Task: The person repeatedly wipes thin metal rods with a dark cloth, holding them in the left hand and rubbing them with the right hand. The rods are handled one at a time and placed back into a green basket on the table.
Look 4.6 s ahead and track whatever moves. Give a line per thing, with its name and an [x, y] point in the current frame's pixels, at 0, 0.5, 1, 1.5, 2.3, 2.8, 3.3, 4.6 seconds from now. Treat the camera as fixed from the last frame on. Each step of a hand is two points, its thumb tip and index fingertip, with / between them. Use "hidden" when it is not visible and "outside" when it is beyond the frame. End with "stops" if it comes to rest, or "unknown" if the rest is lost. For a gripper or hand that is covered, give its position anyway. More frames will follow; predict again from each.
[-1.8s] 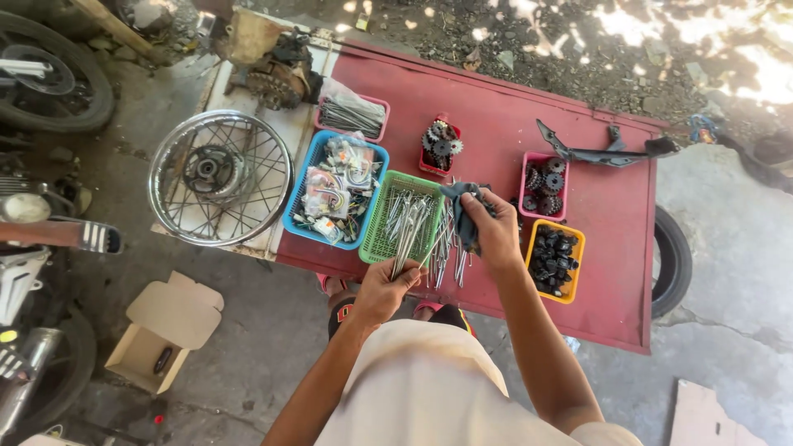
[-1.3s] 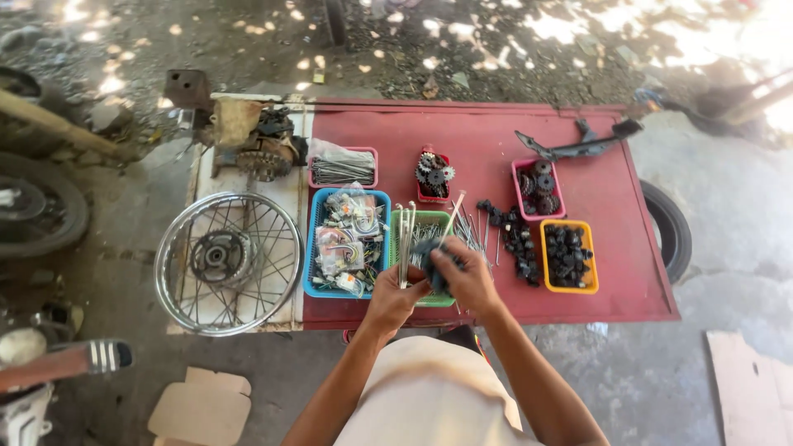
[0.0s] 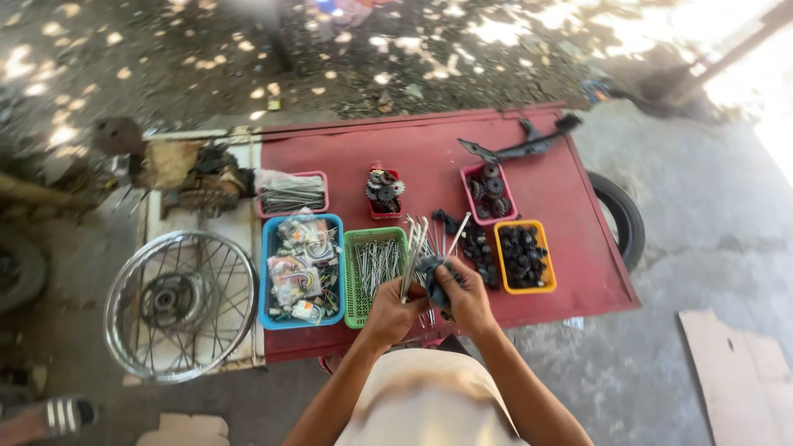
dark cloth: [432, 282] [396, 289] [379, 262] [421, 304] [402, 279] [405, 266] [363, 273] [417, 236]
bunch of thin metal rods: [411, 258] [359, 279] [349, 276] [384, 303] [376, 284] [377, 297] [343, 273] [376, 261]
thin metal rod with bent tip: [452, 245] [400, 252] [372, 282] [401, 315] [411, 260] [402, 289] [378, 255] [407, 252]
left hand: [440, 303]/[433, 300] [400, 306]/[392, 307] [366, 317]/[364, 316] [380, 340]/[382, 343] [407, 319]/[400, 312] [404, 328]/[404, 323] [369, 311]/[366, 306] [394, 288]/[397, 285]
right hand: [435, 263]/[431, 275] [391, 268]/[385, 280] [386, 245]/[377, 260] [436, 287]/[421, 300] [404, 262]/[399, 274] [403, 245]/[396, 255] [365, 264]/[360, 267] [421, 221]/[414, 229]

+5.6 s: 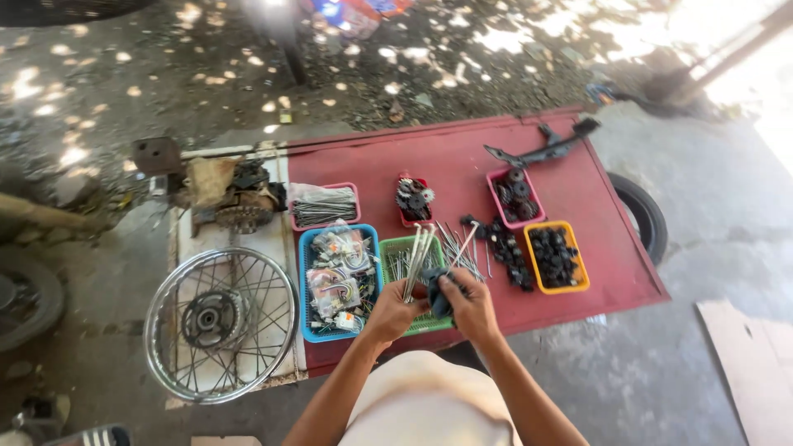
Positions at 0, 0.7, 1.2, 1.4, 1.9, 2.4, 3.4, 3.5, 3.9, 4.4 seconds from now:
dark cloth: [436, 291] [493, 299] [477, 286] [490, 251] [451, 287] [498, 291] [477, 276] [468, 289] [451, 319] [428, 281]
bunch of thin metal rods: [416, 263] [471, 284] [444, 264] [457, 287] [419, 276] [461, 276] [435, 274] [426, 283] [411, 297] [412, 273]
thin metal rod with bent tip: [457, 258] [511, 278] [481, 243] [484, 274] [452, 248] [505, 280] [480, 229] [458, 249] [432, 291] hidden
left hand: [435, 301]/[436, 299] [470, 322]/[479, 324] [483, 295]/[479, 289] [483, 311]/[486, 307] [458, 309]/[449, 304] [472, 325]/[469, 319] [447, 289]/[462, 295] [438, 301]/[455, 303] [423, 312]/[439, 311] [417, 290]/[429, 316]
right hand: [439, 280]/[435, 284] [501, 285]/[492, 296] [475, 269]/[469, 278] [486, 228]/[483, 242] [446, 272]/[446, 283] [510, 275]/[501, 286] [474, 261]/[471, 268] [459, 277]/[459, 285] [442, 311]/[449, 319] [420, 268]/[419, 273]

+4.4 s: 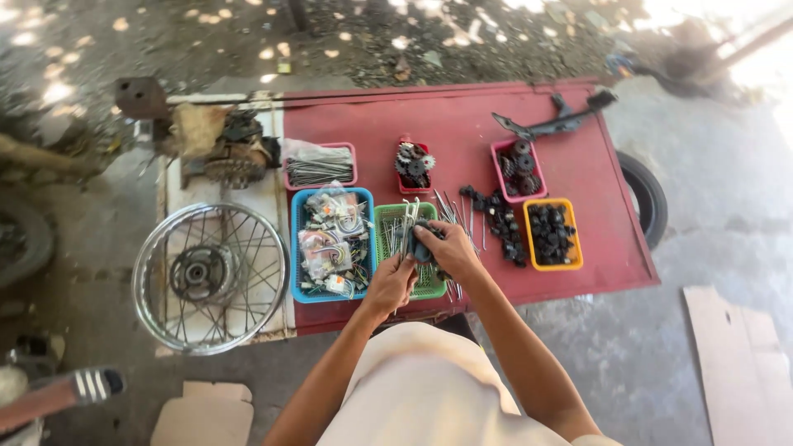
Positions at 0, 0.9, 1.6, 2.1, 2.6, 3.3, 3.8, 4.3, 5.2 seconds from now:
dark cloth: [423, 243] [445, 255] [465, 261] [445, 230] [503, 246] [502, 226] [455, 259] [457, 222] [489, 238]
bunch of thin metal rods: [406, 233] [430, 231] [431, 259] [395, 238] [427, 253] [438, 240] [417, 248] [399, 248] [424, 234]
thin metal rod with bent tip: [414, 225] [477, 225] [474, 213] [456, 210] [466, 262] [494, 228] [469, 210] [437, 243] [476, 237]
left hand: [410, 251]/[419, 277] [442, 254]/[440, 271] [465, 275]/[462, 281] [422, 268]/[417, 269] [430, 283]/[434, 292] [459, 272]/[456, 275] [457, 277]/[449, 270] [411, 281]/[415, 284] [435, 276]/[432, 276]
right hand: [415, 228]/[414, 233] [446, 237]/[441, 245] [459, 252]/[463, 264] [451, 216]/[434, 215] [522, 233]/[512, 231] [509, 213]/[496, 213] [461, 249]/[445, 243] [466, 207]/[457, 209] [501, 222]/[491, 217]

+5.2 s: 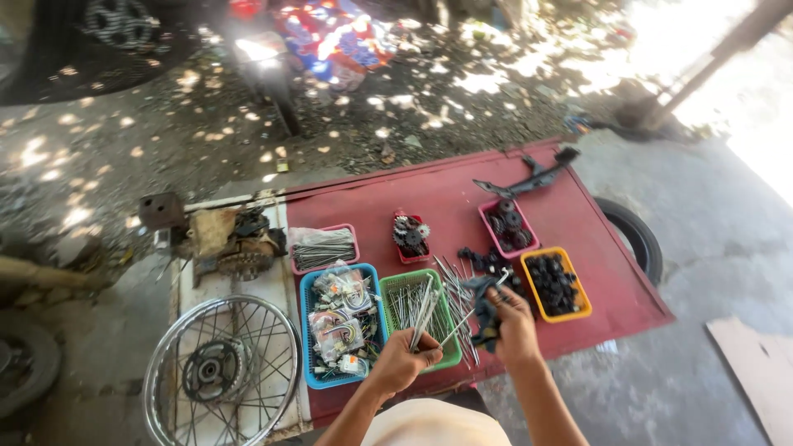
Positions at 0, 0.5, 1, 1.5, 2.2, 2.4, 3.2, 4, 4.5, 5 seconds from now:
dark cloth: [484, 310] [471, 285] [427, 323] [479, 298] [473, 280] [478, 275] [477, 280] [491, 321] [457, 316] [464, 300]
bunch of thin metal rods: [423, 317] [428, 322] [396, 309] [414, 325] [408, 307] [426, 317] [430, 326] [428, 339] [428, 309] [426, 337]
thin metal rod with bent tip: [472, 311] [464, 285] [441, 273] [458, 317] [452, 297] [461, 298] [462, 309] [465, 339] [467, 276] [457, 299]
left hand: [441, 357]/[438, 358] [451, 343]/[455, 348] [434, 339]/[426, 336] [423, 355]/[430, 362] [426, 336]/[428, 345] [447, 344]/[450, 346] [451, 356]/[456, 357] [435, 373]/[439, 380] [453, 341]/[452, 342] [459, 358]/[458, 359]
right hand: [491, 292]/[481, 289] [471, 268]/[463, 272] [428, 319]/[423, 322] [489, 281]/[480, 280] [479, 264]/[471, 263] [480, 254]/[474, 257] [477, 261]/[470, 263] [502, 303]/[491, 301] [457, 305]/[447, 305] [458, 283]/[449, 284]

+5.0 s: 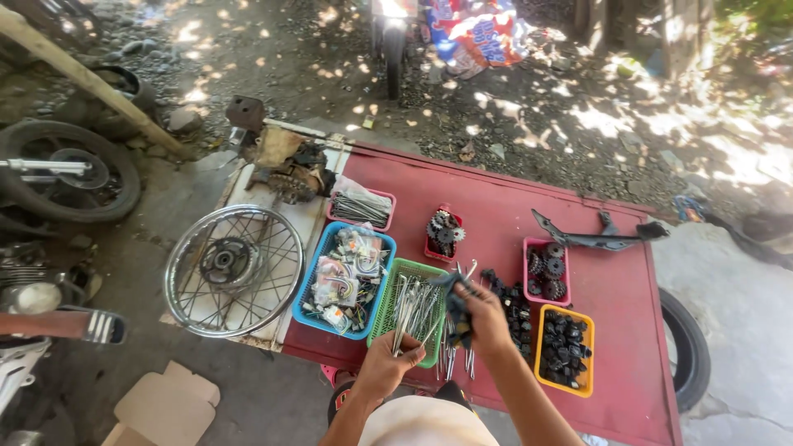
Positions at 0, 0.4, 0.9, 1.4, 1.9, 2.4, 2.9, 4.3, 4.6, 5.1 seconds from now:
dark cloth: [455, 307] [419, 303] [406, 312] [443, 299] [437, 317] [428, 362] [394, 308] [438, 315] [428, 298] [383, 308]
bunch of thin metal rods: [403, 318] [390, 300] [388, 285] [388, 294] [414, 300] [387, 319] [385, 290] [406, 320] [386, 311] [372, 286]
thin metal rod with bent tip: [450, 302] [436, 273] [437, 289] [420, 303] [464, 268] hidden hidden hidden hidden hidden
thin metal rod with bent tip: hidden hidden hidden hidden hidden hidden hidden [451, 289] [440, 288] [425, 286]
left hand: [421, 355]/[419, 355] [406, 336]/[404, 333] [385, 331]/[382, 326] [375, 326]/[379, 333] [421, 319]/[430, 331] [388, 335]/[403, 345] [380, 307]/[385, 330] [412, 341]/[422, 349] [395, 336]/[401, 338] [378, 318]/[375, 326]
right hand: [459, 289]/[450, 286] [421, 292]/[413, 284] [415, 300]/[409, 296] [454, 286]/[449, 281] [439, 313]/[432, 309] [421, 349]/[421, 358] [395, 290]/[393, 295] [437, 301]/[430, 311] [438, 288]/[429, 288] [388, 300]/[378, 309]

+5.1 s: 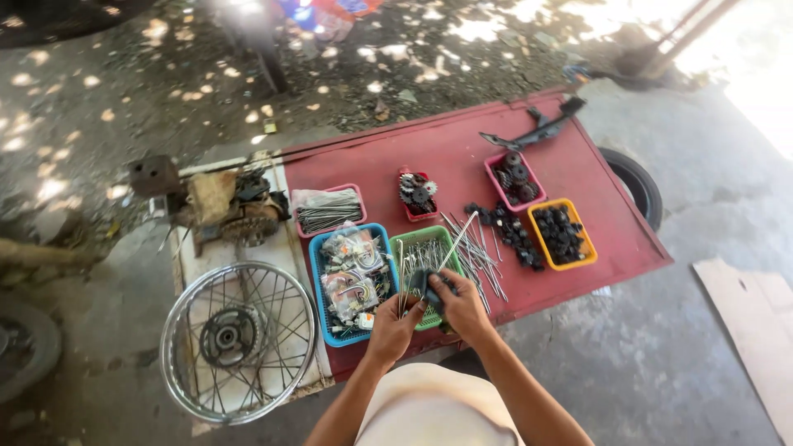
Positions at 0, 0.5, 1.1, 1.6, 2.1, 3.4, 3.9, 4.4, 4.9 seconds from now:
dark cloth: [429, 290] [492, 296] [506, 248] [440, 309] [476, 275] [438, 319] [444, 277] [449, 286] [447, 298]
bunch of thin metal rods: [401, 279] [446, 290] [451, 305] [408, 297] [423, 292] [410, 320] [407, 315] [414, 286] [417, 274]
thin metal rod with bent tip: [451, 249] [499, 281] [490, 272] [438, 252] [470, 276] [417, 270] [439, 279] [458, 260] [471, 256]
left hand: [426, 302]/[427, 311] [452, 313]/[455, 328] [476, 321]/[480, 324] [437, 326]/[435, 323] [441, 322]/[441, 328] [448, 336]/[443, 326] [439, 336]/[438, 333] [426, 319]/[434, 320] [443, 320]/[432, 311]
right hand: [429, 280]/[424, 294] [509, 277]/[492, 269] [514, 229]/[505, 238] [432, 300]/[424, 304] [488, 255]/[474, 258] [432, 311]/[429, 320] [440, 260]/[431, 271] [452, 268]/[442, 269] [457, 277]/[443, 276]

